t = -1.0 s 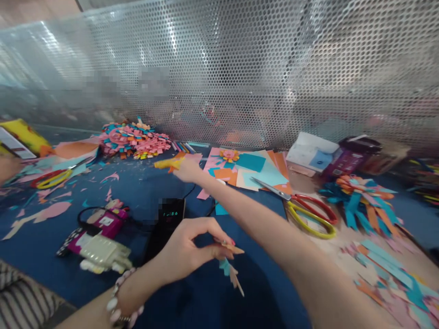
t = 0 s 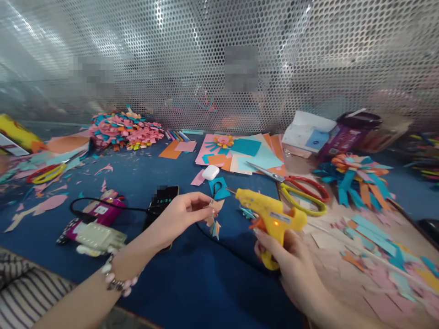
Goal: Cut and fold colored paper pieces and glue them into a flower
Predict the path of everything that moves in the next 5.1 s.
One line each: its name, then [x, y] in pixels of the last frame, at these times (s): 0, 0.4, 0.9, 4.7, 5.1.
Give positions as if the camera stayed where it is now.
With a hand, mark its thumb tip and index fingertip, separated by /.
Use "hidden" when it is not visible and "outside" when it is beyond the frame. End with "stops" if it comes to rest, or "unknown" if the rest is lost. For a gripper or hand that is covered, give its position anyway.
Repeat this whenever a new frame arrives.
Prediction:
yellow hot glue gun: [272, 218] [276, 228] [272, 229] [171, 156] [171, 156]
chain of glued paper stars: [215, 219] [219, 219] [219, 218] [205, 203] [213, 209]
left hand: [217, 209]/[217, 208] [218, 208]/[216, 208] [216, 205]/[212, 205] [198, 194]/[193, 193] [207, 199]/[203, 199]
right hand: [255, 229]/[259, 245] [255, 236]/[253, 246] [251, 234]/[252, 255] unknown

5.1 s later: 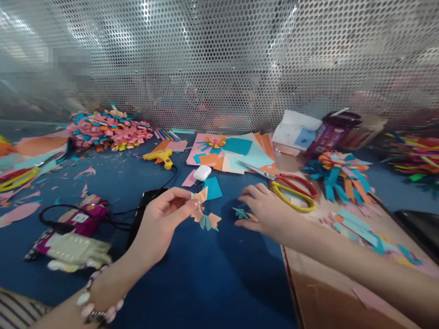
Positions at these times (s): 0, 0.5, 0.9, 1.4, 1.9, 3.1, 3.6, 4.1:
chain of glued paper stars: [204, 212] [201, 213] [194, 204] [195, 205] [206, 213] [211, 227] [212, 229] [214, 231]
teal paper star: [240, 213] [227, 213] [207, 222] [203, 223] [218, 196] [212, 207] [211, 213] [212, 215]
left hand: [197, 201]/[193, 202] [198, 199]/[194, 204] [194, 193]/[197, 196] [194, 194]/[196, 198] [202, 200]/[201, 201] [209, 212]/[208, 211] [210, 214]/[207, 212] [215, 218]/[213, 221]
right hand: [236, 221]/[239, 205] [236, 217]/[233, 213] [215, 224]/[213, 220] [213, 227]/[215, 231] [224, 197]/[226, 209] [220, 209]/[217, 217] [211, 214]/[213, 216] [216, 213]/[220, 223]

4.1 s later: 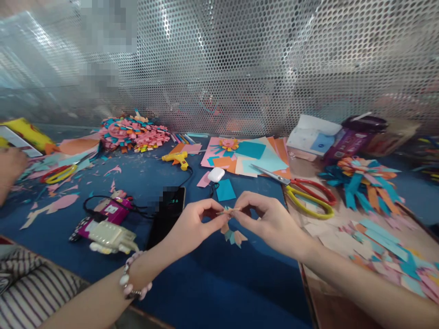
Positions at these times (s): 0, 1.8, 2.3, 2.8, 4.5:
chain of glued paper stars: [230, 228] [226, 213] [221, 215] [217, 218] [217, 218]
teal paper star: [228, 212] [223, 203] hidden hidden hidden
left hand: [231, 216]/[229, 219] [221, 204]/[226, 204] [218, 214]/[220, 201] [166, 182]/[188, 161] [206, 223]/[221, 188]
right hand: [233, 210]/[236, 221] [178, 165]/[181, 159] unknown

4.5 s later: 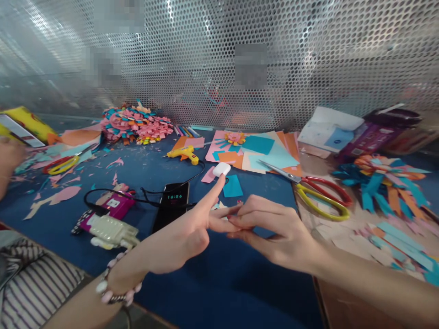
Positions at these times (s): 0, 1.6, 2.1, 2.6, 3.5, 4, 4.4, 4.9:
chain of glued paper stars: [221, 206] [221, 206] [221, 206] [221, 206] [253, 245] [247, 236] [240, 245] [241, 230]
left hand: [217, 230]/[231, 186] [212, 216]/[228, 182] [218, 223]/[223, 194] [215, 212]/[217, 212] [227, 227]/[239, 196] [225, 227]/[235, 227] [235, 238]/[236, 228] [229, 223]/[231, 224]
right hand: [237, 229]/[230, 236] [250, 224]/[240, 226] unknown

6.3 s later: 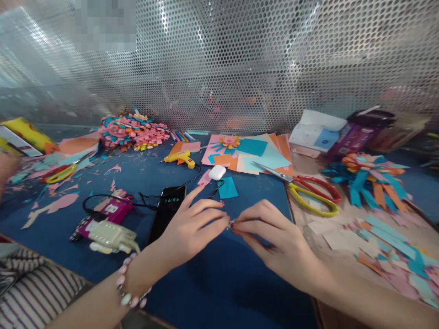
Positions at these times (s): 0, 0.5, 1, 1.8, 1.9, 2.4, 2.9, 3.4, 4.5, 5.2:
chain of glued paper stars: [230, 225] [233, 224] [235, 228] [235, 235] [235, 235] [235, 237] [235, 238] [237, 245] stops
left hand: [220, 223]/[231, 222] [221, 224]/[233, 223] [222, 225]/[231, 225] [224, 230]/[233, 228] [224, 230]/[233, 228] [225, 231]/[235, 229] [225, 232]/[235, 231] [228, 237]/[234, 238] stops
right hand: [240, 227]/[234, 232] [248, 230]/[240, 231] [251, 221]/[256, 230] [263, 209]/[261, 217] [263, 210]/[262, 217] [266, 215]/[268, 217] [268, 217]/[271, 220] [254, 217]/[250, 215] [259, 211]/[261, 226] [267, 201]/[267, 225]

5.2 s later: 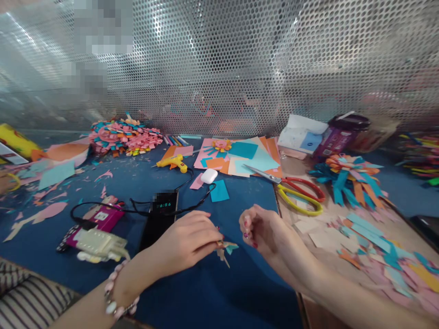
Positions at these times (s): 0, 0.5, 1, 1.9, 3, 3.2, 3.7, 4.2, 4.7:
yellow hot glue gun: [174, 162] [174, 162] [174, 162] [166, 138] [238, 184] [239, 186] [251, 150] [254, 172] [268, 227]
chain of glued paper stars: [226, 249] [226, 249] [217, 230] [199, 201] [210, 218] [211, 222] [212, 224] [201, 208] [203, 209]
orange paper sheet: [169, 153] [169, 153] [169, 153] hidden [235, 165] [219, 167] [233, 170] [229, 176] [238, 175]
left hand: [218, 243]/[224, 242] [217, 242]/[223, 240] [211, 225]/[213, 227] [193, 198]/[193, 193] [211, 211]/[213, 212] [215, 220]/[214, 205] [214, 216]/[214, 214] [199, 200]/[198, 198] [201, 200]/[200, 200]
right hand: [252, 204]/[252, 227] [259, 214]/[257, 230] [275, 192]/[264, 185] [177, 152]/[175, 151] [223, 212]/[232, 200] [226, 213]/[234, 205] [240, 165]/[241, 162] [242, 190]/[240, 184] [245, 237]/[238, 241]

